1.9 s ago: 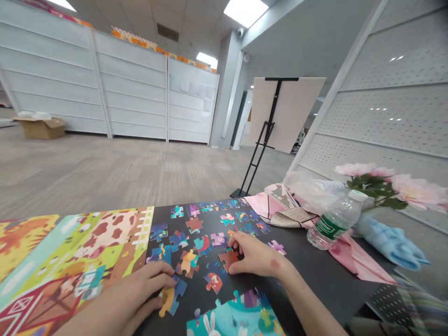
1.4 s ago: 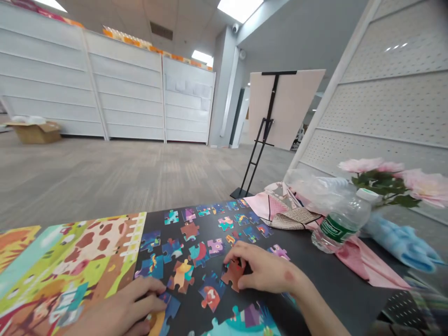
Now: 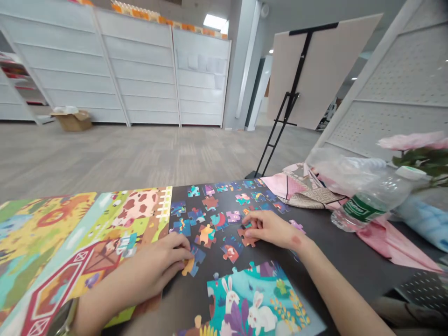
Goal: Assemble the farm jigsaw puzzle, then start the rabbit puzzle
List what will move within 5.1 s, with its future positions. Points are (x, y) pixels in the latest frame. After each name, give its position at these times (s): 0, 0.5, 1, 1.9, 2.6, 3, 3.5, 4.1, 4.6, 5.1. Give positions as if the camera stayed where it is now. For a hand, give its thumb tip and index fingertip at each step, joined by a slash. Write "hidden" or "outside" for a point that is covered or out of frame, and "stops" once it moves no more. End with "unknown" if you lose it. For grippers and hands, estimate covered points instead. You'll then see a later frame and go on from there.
turquoise puzzle piece: (193, 191) (193, 191) (194, 193) (200, 298) (181, 293) (175, 263) stops
orange puzzle piece: (206, 234) (206, 234) (206, 234) (206, 234) (206, 234) (206, 234) (202, 234) (191, 289) (197, 304) (201, 299)
left hand: (182, 258)/(193, 265) (189, 235)/(191, 239) (202, 198)/(203, 190) (203, 278)/(199, 280) (186, 267)/(187, 270) (198, 246)/(205, 238) (208, 242)/(211, 236) (192, 282)/(198, 273) (197, 287)/(204, 283) (194, 287)/(199, 291)
right hand: (246, 232)/(243, 227) (241, 231)/(244, 228) (243, 222)/(243, 223) stops

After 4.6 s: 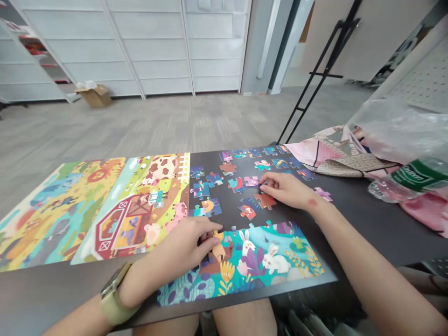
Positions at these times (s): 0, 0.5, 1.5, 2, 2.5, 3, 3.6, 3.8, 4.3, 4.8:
orange puzzle piece: (218, 247) (222, 244) (248, 240) stops
reddish-brown puzzle piece: (227, 168) (227, 168) (227, 168) (227, 168) (227, 168) (227, 168) (229, 169) (231, 170) (224, 231) (223, 238)
left hand: (218, 236)/(224, 234) (215, 235)/(219, 239) (248, 286)/(247, 257) (257, 274)/(260, 252) unknown
right hand: (260, 187)/(261, 188) (262, 187)/(261, 188) (280, 165)/(281, 173) (278, 167)/(279, 176) (276, 167)/(277, 176) (277, 167)/(278, 176) (275, 168)/(276, 176) (275, 169)/(277, 178) (272, 171)/(274, 180) (272, 171)/(275, 180)

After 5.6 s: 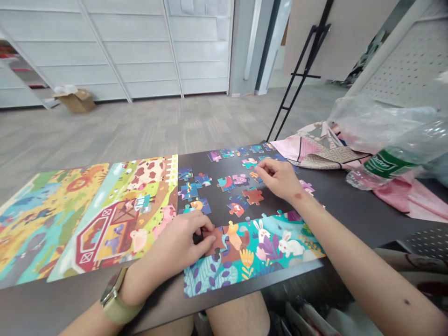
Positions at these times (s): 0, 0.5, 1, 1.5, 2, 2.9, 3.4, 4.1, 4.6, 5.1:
turquoise puzzle piece: hidden hidden hidden hidden hidden (195, 211) (195, 226) (192, 211) stops
blue and yellow puzzle piece: (199, 206) (199, 206) (199, 206) (199, 206) (199, 206) (199, 206) (199, 206) (205, 196) (207, 209) (207, 209)
left hand: (210, 237)/(210, 240) (215, 247)/(214, 234) (212, 235)/(222, 224) (213, 238)/(219, 233) (208, 230)/(214, 234) (188, 221)/(196, 209) (187, 237)/(197, 218) (199, 211)/(204, 200) (197, 202)/(195, 210) (196, 207)/(197, 200)
right hand: (257, 169)/(259, 177) (255, 169)/(259, 177) (254, 170)/(259, 177) (254, 170)/(259, 178) (254, 170)/(258, 178) (255, 170)/(258, 177) (255, 169)/(259, 177) (255, 170)/(258, 178) (255, 170)/(257, 179) (304, 149)/(296, 143)

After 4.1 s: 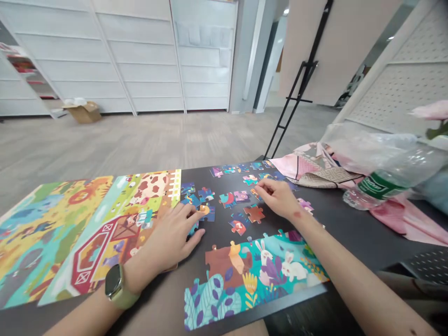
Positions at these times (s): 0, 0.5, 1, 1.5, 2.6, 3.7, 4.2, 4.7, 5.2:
blue and yellow puzzle piece: (207, 213) (209, 224) stops
left hand: (200, 228)/(205, 216) (200, 218)/(197, 226) (198, 223)/(199, 216) (202, 221)/(207, 221) (193, 229)/(198, 229) stops
right hand: (255, 188)/(258, 195) (255, 188)/(258, 196) (301, 169)/(294, 163) (276, 176)/(271, 174) (267, 180)/(263, 180) (264, 183)/(260, 185) (271, 181)/(263, 180) (269, 185)/(260, 182) (251, 208)/(243, 206)

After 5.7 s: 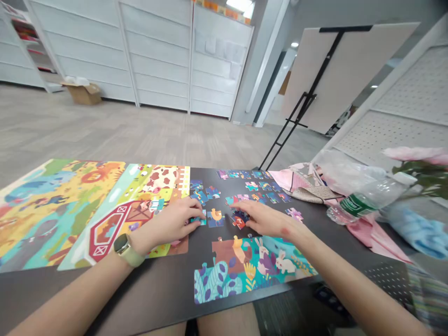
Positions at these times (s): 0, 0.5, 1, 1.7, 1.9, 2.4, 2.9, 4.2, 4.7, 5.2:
red and teal puzzle piece: (232, 201) (232, 201) (232, 201) (232, 201) (232, 201) (232, 201) (232, 201) (232, 201) (230, 194) (201, 249)
left hand: (201, 221)/(206, 223) (201, 221)/(206, 222) (200, 221)/(205, 223) (199, 218)/(206, 223) (199, 219)/(205, 223) (200, 219)/(205, 223) (200, 218)/(206, 222) (185, 203)/(191, 206) (187, 205)/(195, 209) (192, 209)/(199, 214)
right hand: (251, 223)/(229, 207) (240, 225)/(233, 209) (270, 213)/(261, 210) (293, 196)/(292, 192) (296, 196)/(296, 189) (303, 202)/(314, 183) (302, 200)/(312, 184) (241, 224)/(239, 213) (228, 202)/(227, 194) (203, 249)/(200, 239)

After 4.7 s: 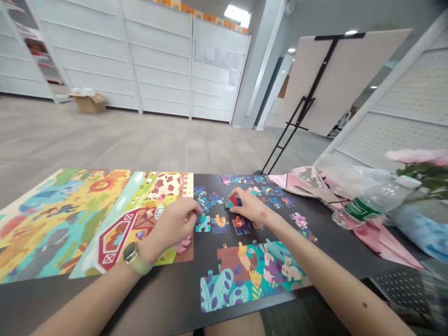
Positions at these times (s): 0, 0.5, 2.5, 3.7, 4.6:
red and teal puzzle piece: (233, 201) (208, 259) hidden (207, 267) (207, 267)
fox face puzzle piece: (240, 224) (240, 224) (240, 224) (243, 220) (206, 244)
right hand: (231, 209)/(230, 201) (208, 257)/(205, 248) (250, 211)/(241, 209) (248, 226)/(245, 217) (214, 242)/(208, 236)

